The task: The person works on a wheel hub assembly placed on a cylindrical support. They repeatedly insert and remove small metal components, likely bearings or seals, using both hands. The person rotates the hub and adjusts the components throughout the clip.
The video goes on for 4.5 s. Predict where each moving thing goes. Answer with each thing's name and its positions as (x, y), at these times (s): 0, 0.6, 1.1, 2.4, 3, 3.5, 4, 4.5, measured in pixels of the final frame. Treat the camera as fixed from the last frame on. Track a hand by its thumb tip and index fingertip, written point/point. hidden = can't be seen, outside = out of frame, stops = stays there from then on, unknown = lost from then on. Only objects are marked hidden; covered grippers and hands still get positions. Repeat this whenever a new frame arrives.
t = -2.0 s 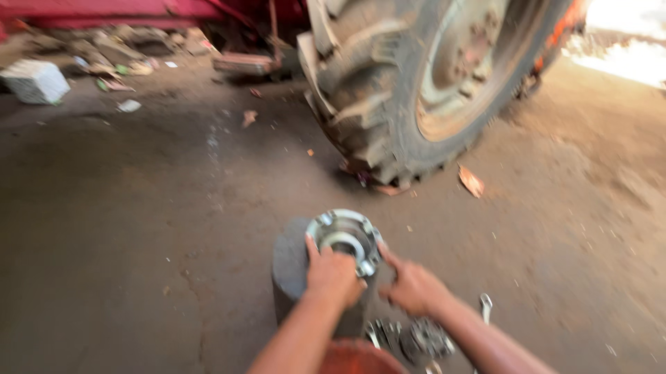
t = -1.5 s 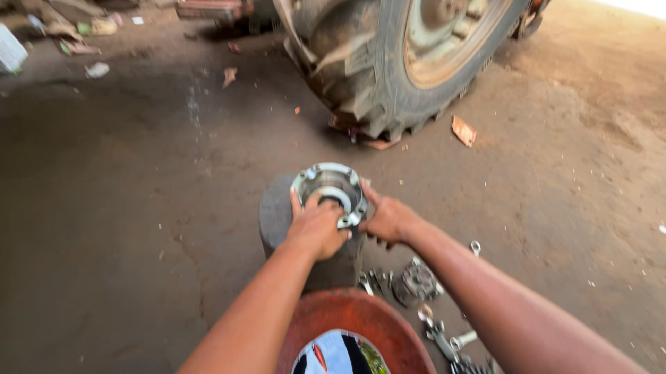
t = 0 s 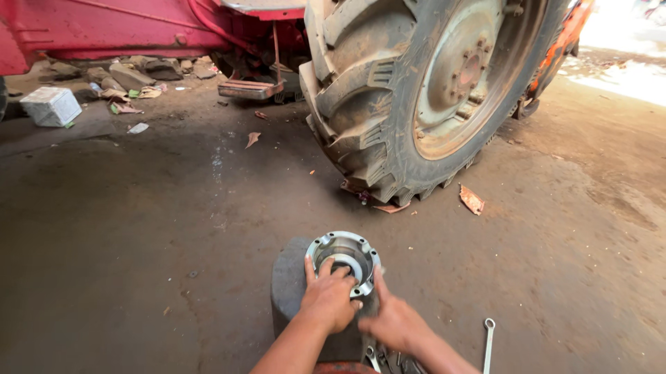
right hand: (370, 329)/(386, 270) (359, 320)/(387, 276) (370, 315)/(380, 263) (375, 310)/(383, 262) (371, 319)/(382, 258) (369, 309)/(379, 253) (370, 309)/(382, 251) (376, 325)/(384, 265)

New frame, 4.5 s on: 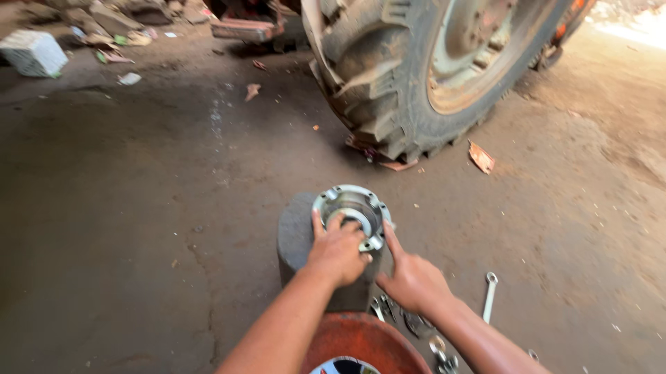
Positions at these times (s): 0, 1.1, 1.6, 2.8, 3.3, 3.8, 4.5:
right hand: (381, 275)/(389, 218) (376, 263)/(390, 215) (380, 267)/(388, 213) (390, 210)/(392, 201) (388, 209)/(386, 197) (396, 230)/(385, 210) (401, 238)/(382, 205)

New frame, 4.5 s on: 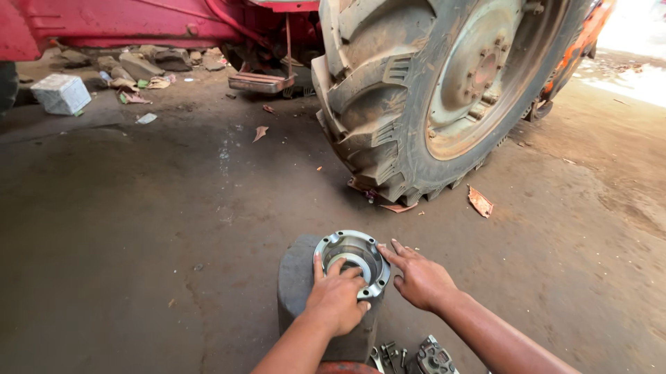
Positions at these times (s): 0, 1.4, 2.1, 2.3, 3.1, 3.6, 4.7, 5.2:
left hand: (367, 309)/(365, 286) (368, 308)/(364, 285) (368, 308)/(364, 285) (365, 308)/(362, 285) (366, 310)/(363, 287) (368, 309)/(363, 287) (364, 295)/(364, 275) (365, 307)/(364, 281)
right hand: (401, 281)/(383, 247) (391, 268)/(379, 249) (390, 266)/(382, 250) (391, 268)/(382, 251) (391, 270)/(383, 251) (391, 267)/(386, 257) (351, 281)/(383, 263) (362, 283)/(385, 252)

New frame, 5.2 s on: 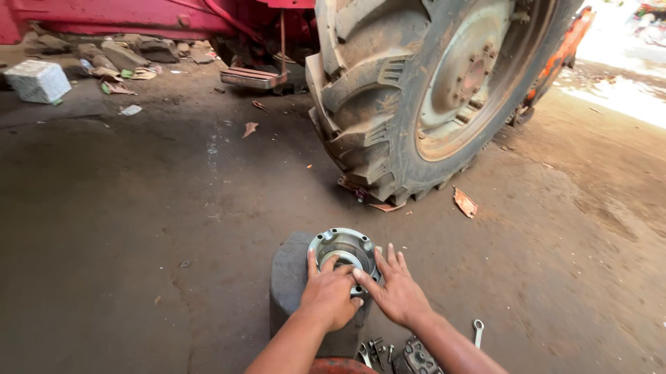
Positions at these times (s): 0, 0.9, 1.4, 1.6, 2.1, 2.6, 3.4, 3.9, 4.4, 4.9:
small dark piece of sandpaper: hidden hidden hidden (392, 263) (387, 258) (388, 252) (382, 249) (385, 249) hidden hidden
right hand: (356, 279)/(379, 250) (360, 283)/(376, 253) (380, 267)/(383, 262) (382, 263)/(386, 260) (378, 259)/(383, 262) (381, 254)/(385, 259) (377, 252)/(384, 256) (380, 253)/(386, 258) (381, 260)/(385, 261) (381, 268)/(382, 268)

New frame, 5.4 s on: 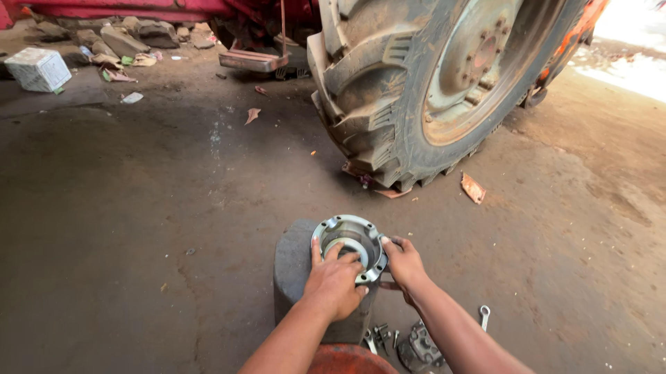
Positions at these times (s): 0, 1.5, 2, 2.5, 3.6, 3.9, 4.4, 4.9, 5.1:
small dark piece of sandpaper: hidden hidden (388, 238) (402, 235) (408, 261) (404, 261) (404, 263) hidden hidden
left hand: (366, 293)/(362, 272) (366, 288)/(361, 267) (366, 291)/(363, 272) (385, 283)/(364, 267) (375, 315)/(374, 269) (354, 312)/(358, 272) (374, 309)/(372, 270) (338, 306)/(330, 264) (338, 307)/(333, 262)
right hand: (385, 244)/(387, 244) (382, 260)/(398, 256) (386, 244)/(386, 236) (402, 244)/(404, 247) (410, 268)/(411, 271) (407, 269)/(410, 273) (406, 271)/(408, 275) (363, 311)/(372, 301) (349, 331)/(357, 312)

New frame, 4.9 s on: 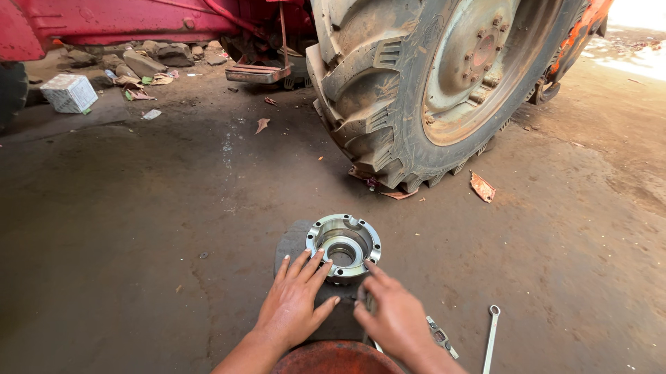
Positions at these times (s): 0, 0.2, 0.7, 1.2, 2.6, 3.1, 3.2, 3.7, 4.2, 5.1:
left hand: (337, 298)/(328, 259) (337, 299)/(331, 256) (331, 288)/(333, 262) (336, 288)/(336, 265) (369, 243)/(355, 216) (360, 241)/(348, 220) (358, 236)/(348, 214) (361, 235)/(351, 216) (362, 237)/(353, 219) (362, 238)/(352, 222)
right hand: (361, 302)/(370, 293) (349, 322)/(356, 304) (359, 312)/(367, 301) (349, 325)/(353, 307) (382, 234)/(393, 232) (376, 232)/(390, 226) (378, 238)/(388, 234) (382, 245)/(382, 237) (381, 249)/(400, 238) (383, 240)/(397, 231)

